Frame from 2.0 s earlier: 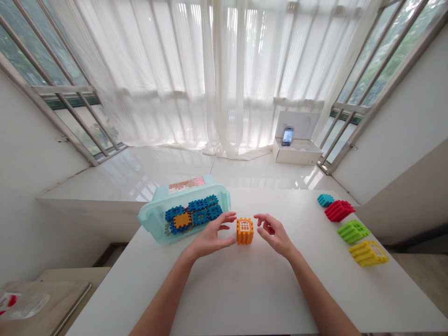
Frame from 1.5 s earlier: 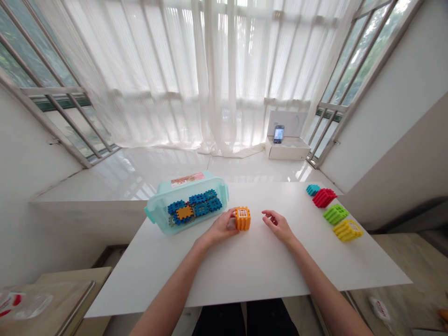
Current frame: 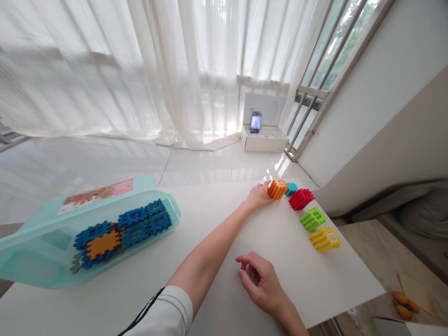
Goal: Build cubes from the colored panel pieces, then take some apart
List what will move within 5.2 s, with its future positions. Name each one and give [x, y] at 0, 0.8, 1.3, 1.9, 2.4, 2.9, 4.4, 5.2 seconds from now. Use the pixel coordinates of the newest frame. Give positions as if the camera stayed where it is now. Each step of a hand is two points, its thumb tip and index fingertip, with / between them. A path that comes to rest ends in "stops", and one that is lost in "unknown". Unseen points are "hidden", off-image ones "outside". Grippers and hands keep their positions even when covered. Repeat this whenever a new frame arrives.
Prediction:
solid orange panel: [104, 245] [104, 245] [119, 241] [188, 248] [221, 221] [219, 224] [222, 223] [283, 181]
left hand: [275, 200]/[271, 182] [161, 244]/[170, 235] [118, 250]/[121, 237] [193, 260]/[189, 236] [220, 225]/[219, 216] [217, 220]/[220, 216] stops
right hand: [243, 274]/[236, 264] [247, 266]/[243, 259] [211, 230]/[206, 231] [204, 242]/[201, 239] [226, 219]/[226, 214] [227, 222]/[230, 221] [219, 234]/[221, 214] [279, 184]/[284, 177]

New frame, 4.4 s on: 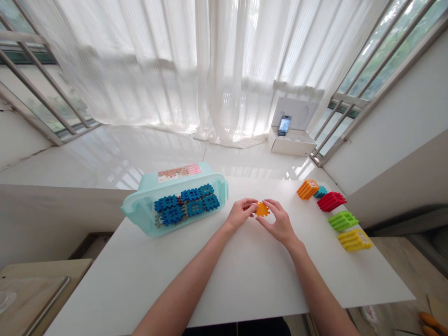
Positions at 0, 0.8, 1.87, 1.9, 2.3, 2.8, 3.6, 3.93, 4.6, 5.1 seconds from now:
solid orange panel: [262, 209] [316, 181] [312, 183] [312, 183] [313, 184] stops
blue window panel: hidden hidden hidden hidden hidden hidden [211, 204] [211, 204] [211, 205] [230, 220]
left hand: [260, 205]/[258, 203] [261, 206]/[259, 202] [262, 208]/[260, 206] [262, 208]/[260, 206] [261, 209]/[261, 208] [212, 208]/[211, 200] [239, 243]/[249, 234] [217, 208]/[218, 201] [215, 211]/[213, 198] [229, 229]/[232, 213]
right hand: [259, 217]/[261, 202] [312, 183]/[316, 178] [310, 186]/[313, 180] [310, 186]/[313, 180] [304, 178]/[305, 170] [256, 210]/[253, 209] [245, 234]/[242, 226] [247, 228]/[247, 222] [248, 225]/[246, 221] [249, 219]/[247, 219]

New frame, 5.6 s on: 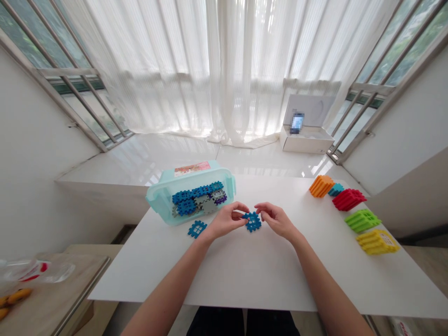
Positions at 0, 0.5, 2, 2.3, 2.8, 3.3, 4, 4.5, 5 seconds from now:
blue window panel: [197, 229] [197, 229] [197, 229] [197, 229] [197, 229] [197, 229] [197, 229] [200, 231] [236, 231]
left hand: [253, 220]/[249, 213] [253, 221]/[248, 214] [253, 229]/[253, 225] [250, 228]/[254, 225] [249, 230]/[253, 227] [252, 234]/[254, 227] [251, 233]/[254, 226] [200, 233]/[195, 227] [230, 238]/[231, 226]
right hand: [261, 214]/[254, 209] [256, 231]/[249, 214] [261, 233]/[256, 216] [264, 229]/[259, 219] [265, 229]/[261, 223] [266, 231]/[261, 220] [264, 232]/[260, 221] [263, 235]/[259, 218] [263, 233]/[258, 215]

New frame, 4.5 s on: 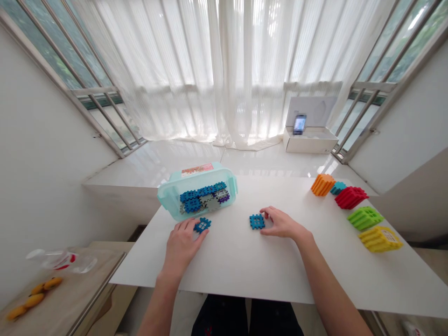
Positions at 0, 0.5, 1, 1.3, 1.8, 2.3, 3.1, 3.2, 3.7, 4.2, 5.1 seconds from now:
blue window panel: [202, 225] [233, 223] [254, 217] stops
left hand: [204, 229]/[200, 223] [230, 233]/[232, 221] [250, 224]/[253, 213] [252, 224]/[253, 213] [250, 228]/[253, 220] [251, 226]/[253, 224] [249, 226]/[251, 225] [247, 225]/[250, 223] [244, 221]/[249, 214] [218, 197]/[214, 195] [222, 198]/[225, 200]
right hand: [263, 232]/[260, 216] [262, 229]/[258, 212] [259, 225]/[256, 210] [259, 225]/[255, 211] [263, 228]/[258, 215] [262, 229]/[257, 218] [263, 229]/[260, 220] [262, 228]/[259, 219] [260, 230]/[257, 214] [258, 217]/[257, 206] [260, 212]/[258, 207]

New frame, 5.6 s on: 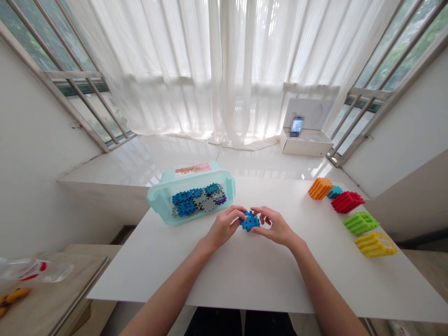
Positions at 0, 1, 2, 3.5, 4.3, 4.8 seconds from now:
blue window panel: hidden hidden hidden [224, 196] [254, 221] [252, 221]
left hand: [243, 219]/[246, 221] [246, 228]/[250, 224] [238, 222]/[243, 213] [218, 201]/[222, 198] [242, 222]/[248, 218] [244, 228]/[249, 223]
right hand: [252, 229]/[249, 212] [258, 231]/[257, 218] [257, 233]/[256, 212] [260, 218]/[257, 211] [260, 228]/[257, 216] [258, 230]/[255, 217]

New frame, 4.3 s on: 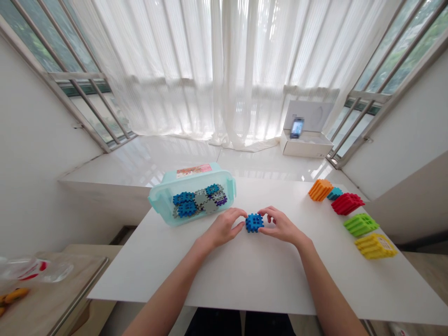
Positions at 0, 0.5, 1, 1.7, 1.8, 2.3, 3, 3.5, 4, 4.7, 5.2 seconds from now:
blue window panel: hidden hidden hidden hidden hidden hidden [234, 205] [249, 213] [253, 220] stops
left hand: [243, 223]/[249, 219] [245, 229]/[250, 224] [246, 229]/[249, 226] [225, 208]/[229, 203] [213, 200]/[216, 198] [200, 199]/[194, 196] [233, 207]/[232, 200] [249, 219]/[249, 208] [249, 226]/[252, 218] [246, 227]/[249, 224] [245, 228]/[248, 224]
right hand: [260, 229]/[258, 216] [258, 231]/[255, 218] [258, 232]/[255, 219] [261, 217]/[259, 207] [263, 213]/[260, 207] [260, 215]/[257, 214] [258, 219]/[256, 208] [255, 225]/[253, 208] [259, 227]/[257, 214] [259, 230]/[255, 218] [259, 231]/[255, 219]

